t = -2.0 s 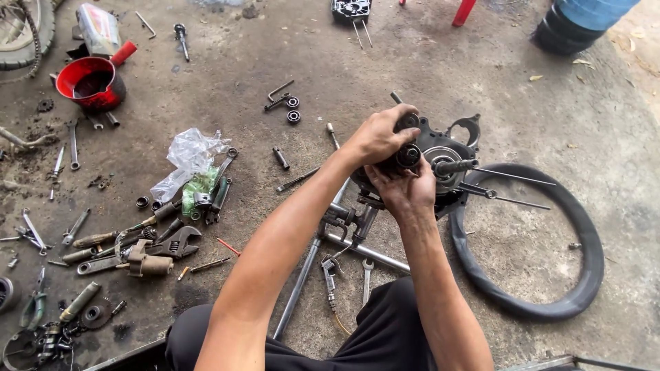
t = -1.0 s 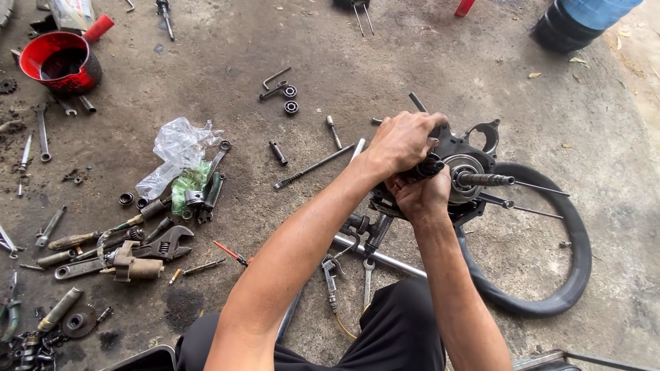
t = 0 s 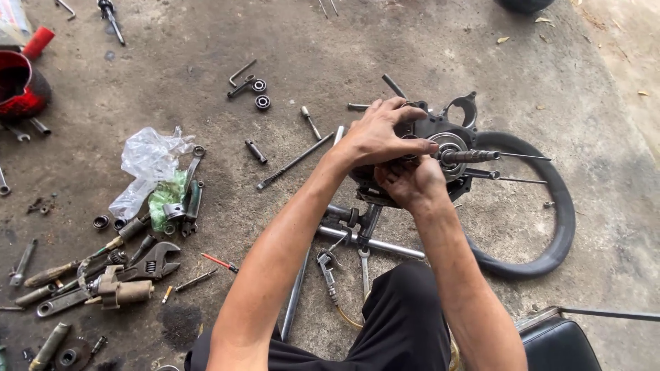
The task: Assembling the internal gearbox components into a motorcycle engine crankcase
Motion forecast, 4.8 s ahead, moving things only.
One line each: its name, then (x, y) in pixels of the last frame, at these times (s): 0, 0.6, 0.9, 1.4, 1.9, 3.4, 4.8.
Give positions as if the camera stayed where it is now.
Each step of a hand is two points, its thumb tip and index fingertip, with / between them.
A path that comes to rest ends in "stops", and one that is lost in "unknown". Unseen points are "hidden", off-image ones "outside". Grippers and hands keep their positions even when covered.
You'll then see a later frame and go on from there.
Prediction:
gearbox shaft and gear cluster: (410, 142) (403, 143) (400, 137) (392, 145) (397, 146) (398, 151) hidden
left hand: (435, 151)/(427, 117) (423, 148)/(415, 116) (414, 155)/(406, 115) (381, 154)/(386, 128) (386, 146)/(378, 137) (379, 151)/(378, 121) outside
right hand: (418, 135)/(391, 144) (417, 175)/(420, 134) (411, 154)/(411, 146) (408, 152)/(409, 141) (402, 152)/(408, 138) (412, 159)/(428, 157) unknown

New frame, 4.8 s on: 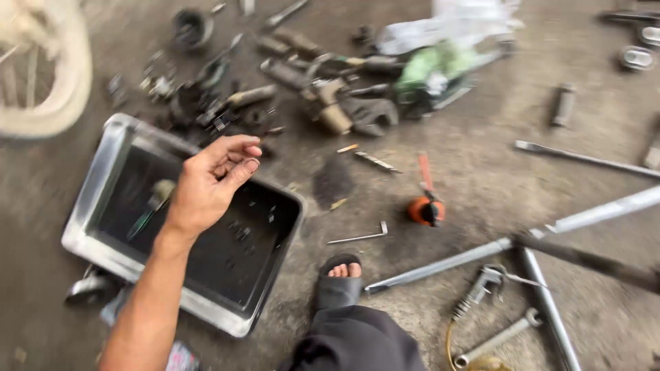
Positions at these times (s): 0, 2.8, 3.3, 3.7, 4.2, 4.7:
left hand: (257, 164)/(260, 144) (219, 263)/(214, 256) (241, 244)/(230, 242) (212, 256)/(202, 251) (243, 264)/(238, 261) (236, 292)/(233, 290)

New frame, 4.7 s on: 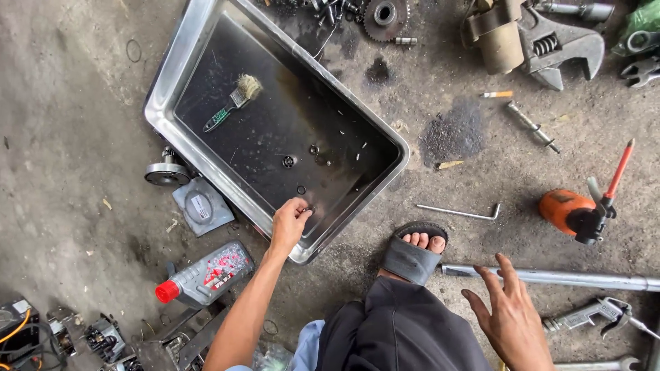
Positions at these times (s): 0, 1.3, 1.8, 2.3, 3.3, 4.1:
right hand: (464, 298)/(480, 268) (571, 299)/(553, 313) outside outside outside outside

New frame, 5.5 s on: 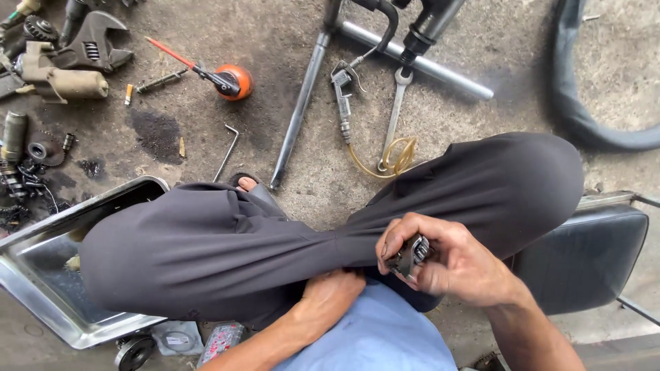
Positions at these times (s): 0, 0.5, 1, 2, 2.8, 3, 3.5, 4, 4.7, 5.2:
small toothed steel gear: (419, 249) (333, 256) (508, 97) outside outside outside outside outside hidden hidden
dark steel gear with hub: (402, 262) (420, 264) hidden hidden hidden hidden hidden hidden outside outside
left hand: (346, 309)/(355, 298) (315, 270)/(314, 246) (483, 155)/outside outside outside outside outside outside outside unknown
right hand: (421, 275)/(391, 258) (391, 229)/(367, 221) (545, 136)/(494, 120) outside outside outside outside outside outside outside

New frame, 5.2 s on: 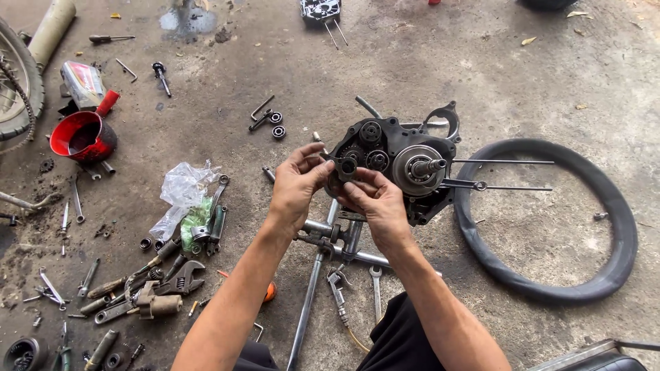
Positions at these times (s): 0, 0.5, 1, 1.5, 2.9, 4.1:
dark steel gear with hub: (345, 167) (349, 163) (353, 159) (356, 157) (355, 158) (350, 157)
left hand: (336, 162)/(325, 147) (348, 172)/(338, 175) (357, 170)/(351, 157) (360, 164)/(350, 153) (350, 142)/(342, 146) (344, 151)/(342, 162)
right hand: (347, 185)/(353, 169) (383, 171)/(358, 161) (374, 181)/(363, 176) (387, 186)/(391, 175) (376, 179)/(386, 164) (351, 187)/(360, 165)

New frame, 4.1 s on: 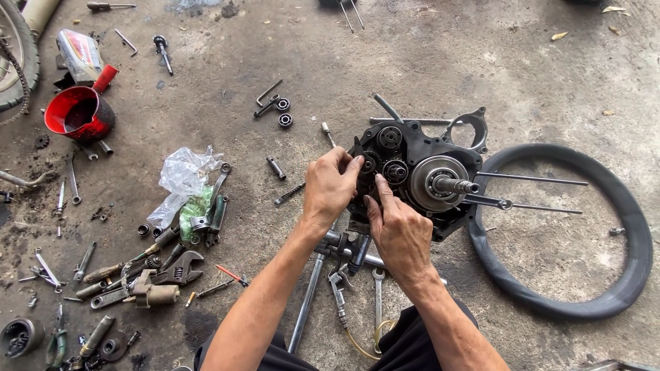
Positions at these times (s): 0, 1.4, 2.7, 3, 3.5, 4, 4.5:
left hand: (361, 158)/(358, 169) (291, 185)/(288, 172) outside outside outside outside outside
right hand: (366, 199)/(377, 175) outside (169, 351)/(177, 342) outside outside outside outside

